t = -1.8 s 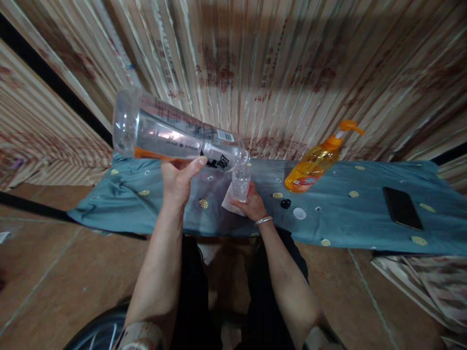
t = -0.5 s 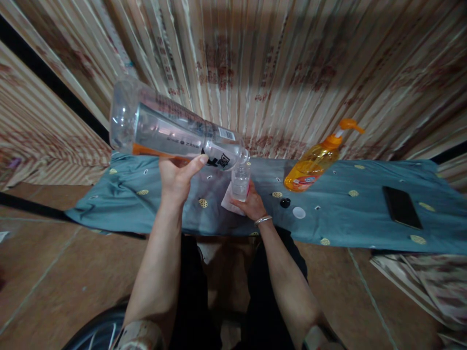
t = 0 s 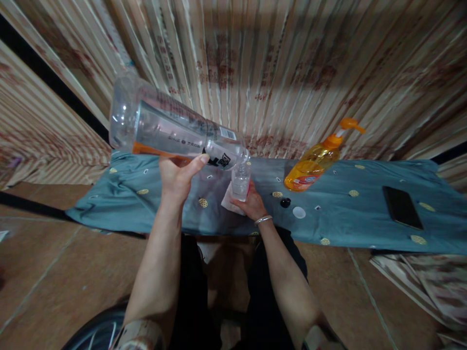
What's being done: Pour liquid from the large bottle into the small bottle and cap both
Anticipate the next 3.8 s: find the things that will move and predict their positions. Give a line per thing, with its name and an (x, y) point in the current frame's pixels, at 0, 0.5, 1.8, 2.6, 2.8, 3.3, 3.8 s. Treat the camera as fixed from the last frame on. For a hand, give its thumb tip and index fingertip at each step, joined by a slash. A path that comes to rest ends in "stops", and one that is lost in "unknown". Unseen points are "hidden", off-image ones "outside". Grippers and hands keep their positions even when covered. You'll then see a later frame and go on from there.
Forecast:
large clear bottle with orange label: (177, 127) (178, 127) (182, 150) (201, 165) (205, 167) (193, 169) (192, 167)
left hand: (206, 155)/(194, 147) (208, 155)/(193, 147) (195, 160)/(190, 162) (186, 170)/(201, 169) (190, 174)/(206, 170) (185, 178)/(200, 168) (184, 177)/(201, 167)

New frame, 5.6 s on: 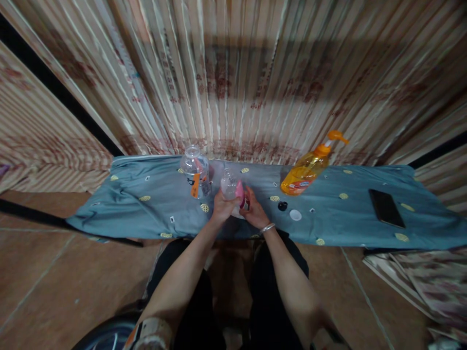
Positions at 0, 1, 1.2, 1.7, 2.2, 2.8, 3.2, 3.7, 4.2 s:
black bottle cap: (282, 206) (282, 206) (282, 206) (275, 203) (237, 170) (231, 177) stops
right hand: (240, 209)/(245, 185) (252, 221)/(249, 211) (279, 214)/(281, 199) (275, 207)/(273, 200) (237, 179)/(230, 171) (236, 180)/(231, 177) (229, 183)/(235, 174) (228, 187)/(234, 177) (235, 182)/(231, 180)

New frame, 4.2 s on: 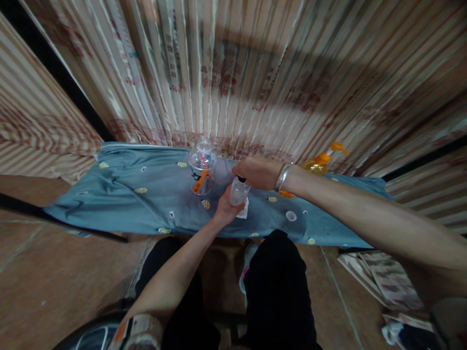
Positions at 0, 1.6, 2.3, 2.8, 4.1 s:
right hand: (245, 180)/(240, 178) (244, 183)/(237, 172) (241, 183)/(235, 171) (238, 181)/(240, 170) (246, 199)/(246, 192)

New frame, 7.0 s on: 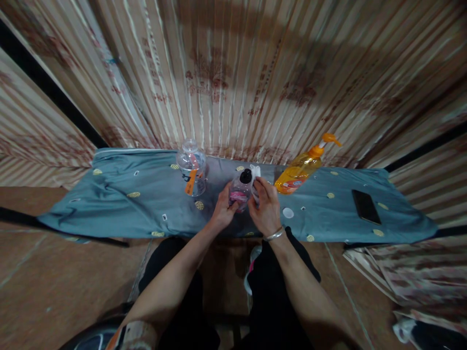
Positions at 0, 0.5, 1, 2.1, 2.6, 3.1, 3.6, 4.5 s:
small clear bottle with pink label: (240, 192) (235, 190) (236, 188) (233, 193) (235, 193) (232, 195) stops
black bottle cap: (246, 176) (243, 177) (242, 171) (234, 178) (238, 176) (235, 179) stops
white paper tissue: (255, 179) (251, 184) (239, 186) (243, 197) (248, 191) (245, 186) (236, 195) (244, 188)
left hand: (240, 202)/(236, 184) (241, 199)/(233, 186) (239, 199)/(232, 186) (235, 203)/(227, 186) (233, 202)/(224, 183) (240, 211)/(226, 189) unknown
right hand: (253, 197)/(250, 180) (243, 201)/(242, 186) (237, 204)/(232, 189) (243, 202)/(234, 191) (246, 191)/(237, 189) (245, 194)/(239, 183) (238, 200)/(235, 203) (244, 196)/(237, 189)

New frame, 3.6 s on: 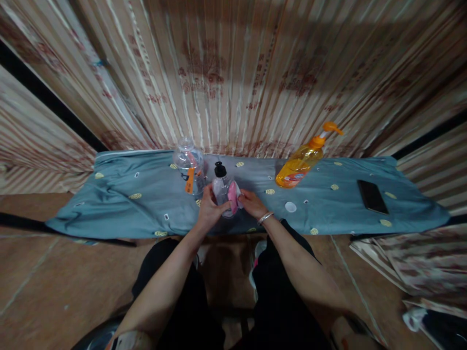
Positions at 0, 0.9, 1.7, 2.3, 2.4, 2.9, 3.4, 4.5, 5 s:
small clear bottle with pink label: (230, 192) (229, 192) (218, 193) (228, 191) (237, 190) (282, 178) (294, 181) (295, 190) (295, 190)
black bottle cap: (232, 176) (230, 174) (210, 178) (221, 173) (233, 173) (292, 156) (306, 163) (319, 168) (319, 168)
white bottle cap: (290, 206) (290, 206) (290, 206) (290, 206) (290, 206) hidden hidden (292, 208) (241, 187)
white paper tissue: (236, 193) (243, 184) (230, 195) (231, 197) stops
right hand: (239, 197)/(236, 200) (244, 192)/(236, 186) (235, 200)/(228, 197) (227, 221)/(235, 180) (233, 217)/(241, 179) (267, 193)/(280, 181) (274, 191)/(289, 186) (287, 210)/(292, 207) (239, 192)/(240, 179)

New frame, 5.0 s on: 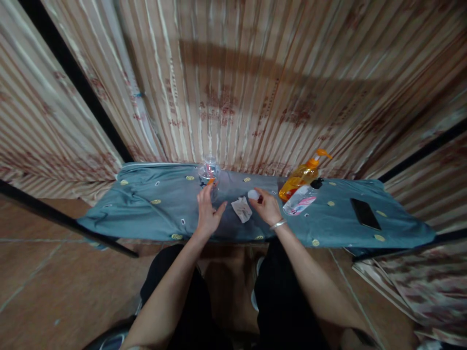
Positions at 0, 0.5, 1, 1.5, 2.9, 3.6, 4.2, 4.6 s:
large clear bottle with orange label: (209, 178) (209, 173) (217, 179) (221, 183) (221, 185) (221, 184) (222, 185) (218, 181)
white bottle cap: (253, 194) (220, 159) (220, 163) (221, 172) (223, 174) hidden hidden (223, 169)
left hand: (225, 202)/(213, 185) (221, 185)/(196, 167) (223, 191)/(209, 172) (227, 192)/(214, 174) (228, 194)/(214, 175) (228, 193)/(215, 174) (228, 194)/(215, 174) (227, 191)/(210, 172)
right hand: (250, 200)/(251, 189) (223, 166)/(220, 151) (227, 170)/(217, 159) (231, 176)/(219, 170) (223, 178)/(227, 170) unknown

